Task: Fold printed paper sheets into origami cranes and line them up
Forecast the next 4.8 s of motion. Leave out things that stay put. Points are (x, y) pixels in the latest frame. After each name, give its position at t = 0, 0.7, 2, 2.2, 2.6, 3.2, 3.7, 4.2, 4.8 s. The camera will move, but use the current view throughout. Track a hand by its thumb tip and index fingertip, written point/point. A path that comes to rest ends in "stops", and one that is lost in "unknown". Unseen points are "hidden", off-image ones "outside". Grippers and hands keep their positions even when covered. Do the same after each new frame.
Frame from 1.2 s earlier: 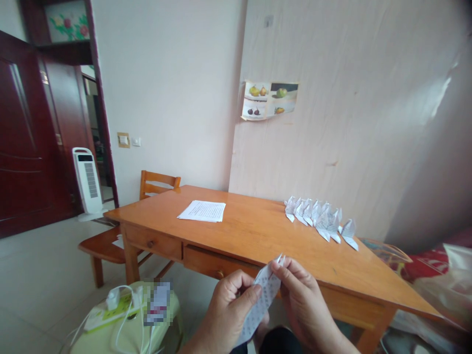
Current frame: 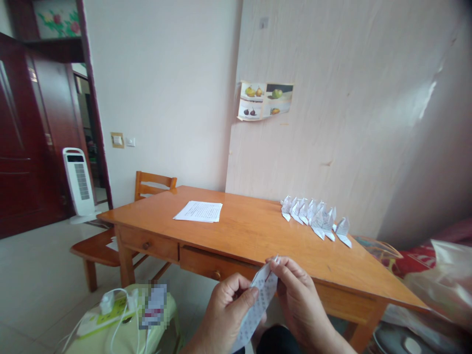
left hand: (261, 287)/(254, 299) (259, 288)/(253, 301) (261, 294)/(254, 306) (260, 293)/(253, 306) (256, 288)/(251, 302) (258, 287)/(253, 303) (257, 292)/(252, 307) (250, 288)/(246, 304) (252, 287)/(253, 292)
right hand: (274, 263)/(272, 269) (274, 262)/(273, 271) (278, 260)/(277, 269) (279, 260)/(278, 269) (280, 256)/(275, 266) (264, 273)/(261, 278) (268, 262)/(265, 270) (289, 244)/(280, 251) (260, 273)/(263, 291)

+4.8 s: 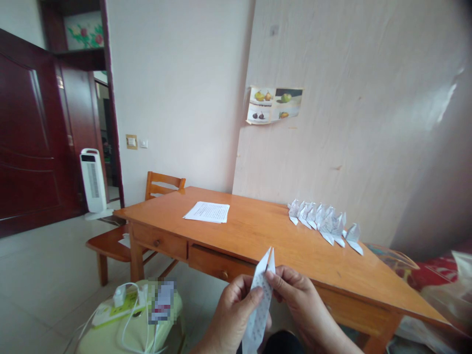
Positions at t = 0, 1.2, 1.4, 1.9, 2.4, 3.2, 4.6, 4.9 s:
partly folded printed paper crane: (261, 298) (254, 294) (254, 293) (263, 296) (267, 301) (268, 302) (281, 282) (263, 304)
left hand: (263, 286)/(262, 291) (258, 288)/(259, 287) (258, 285)/(260, 287) (269, 291)/(267, 299) (272, 298)/(268, 308) (274, 301)/(268, 311) (264, 308)/(261, 311) (260, 277)/(258, 284)
right hand: (270, 273)/(273, 291) (259, 285)/(268, 294) (264, 278)/(264, 291) (270, 274)/(264, 284) (277, 261)/(274, 270) (271, 267)/(263, 271) (283, 262)/(281, 269) (259, 281)/(258, 292)

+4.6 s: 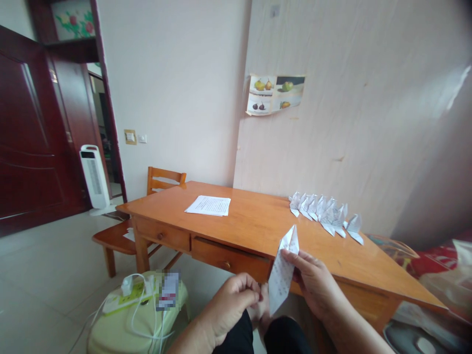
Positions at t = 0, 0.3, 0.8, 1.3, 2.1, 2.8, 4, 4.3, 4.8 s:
partly folded printed paper crane: (282, 271) (264, 291) (260, 282) (259, 284) (253, 291) (251, 292) (259, 296) (262, 296) (269, 297)
left hand: (265, 295)/(262, 298) (261, 267)/(260, 273) (254, 259)/(254, 267) (254, 260)/(254, 269) (251, 258)/(249, 260) (253, 263)/(248, 261) (265, 272)/(265, 274) (268, 274)/(267, 278) (274, 274)/(273, 280)
right hand: (284, 252)/(283, 259) (261, 270)/(260, 281) (259, 281)/(259, 296) (258, 287)/(261, 301) (252, 297)/(254, 311) (252, 294)/(253, 309) (268, 270)/(262, 267) (268, 270)/(267, 275) (273, 267)/(273, 274)

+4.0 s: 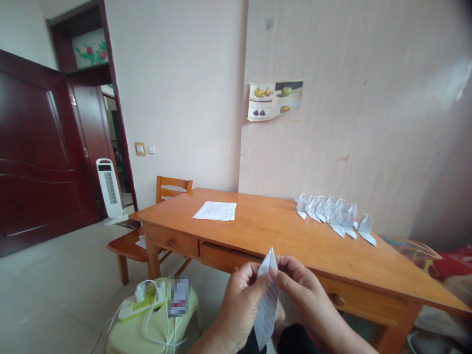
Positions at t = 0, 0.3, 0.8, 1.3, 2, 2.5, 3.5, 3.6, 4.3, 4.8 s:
partly folded printed paper crane: (267, 298) (270, 298) (276, 299) (279, 301) (280, 303) (281, 304) (282, 306) (282, 306) (273, 306) (274, 305)
left hand: (272, 274)/(273, 276) (274, 276)/(275, 280) (281, 276)/(280, 282) (281, 280)/(278, 288) (284, 282)/(278, 290) (285, 284)/(279, 293) (285, 288)/(280, 298) (284, 288)/(281, 298) (275, 279)/(273, 288) (278, 281)/(274, 292)
right hand: (274, 272)/(269, 269) (274, 273)/(274, 277) (279, 269)/(280, 276) (282, 265)/(283, 273) (282, 263)/(284, 269) (283, 262)/(284, 267) (284, 260)/(287, 269) (283, 259)/(287, 269) (277, 271)/(274, 274) (277, 264)/(275, 274)

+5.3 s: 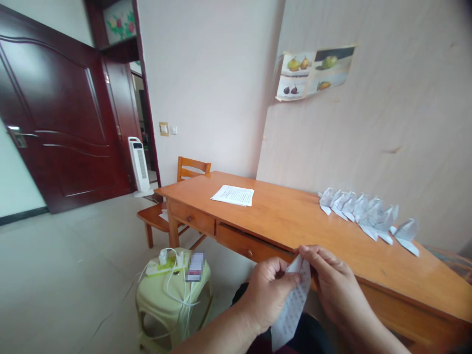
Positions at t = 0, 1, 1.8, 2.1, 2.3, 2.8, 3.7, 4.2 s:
partly folded printed paper crane: (292, 300) (287, 265) (302, 249) (299, 244) (299, 243) (298, 244) (299, 238) (299, 243)
left hand: (305, 278)/(293, 284) (293, 244)/(284, 251) (298, 234)/(292, 218) (293, 230)/(289, 213) (293, 233)/(299, 227) (294, 233)/(300, 236) (298, 236)/(302, 236) (298, 240)/(300, 238)
right hand: (304, 247)/(300, 254) (294, 255)/(298, 254) (305, 235)/(308, 237) (303, 231)/(305, 233) (303, 231)/(304, 233) (301, 237)/(297, 239) (306, 229)/(305, 223) (296, 230)/(307, 217)

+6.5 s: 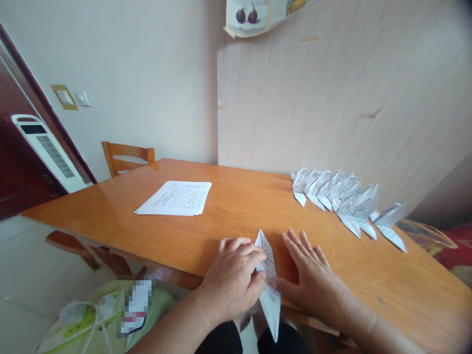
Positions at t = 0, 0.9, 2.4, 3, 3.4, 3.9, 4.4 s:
partly folded printed paper crane: (268, 285) (268, 283) (271, 283) (270, 280) (269, 279) (269, 273) (269, 273)
left hand: (263, 274)/(271, 263) (248, 267)/(264, 257) (254, 270)/(261, 271) (257, 268)/(260, 270) (250, 269)/(257, 267) (258, 264)/(257, 268) (255, 262)/(255, 265)
right hand: (273, 277)/(284, 237) (283, 275)/(267, 264) (278, 270)/(272, 271) (274, 260)/(277, 273) stops

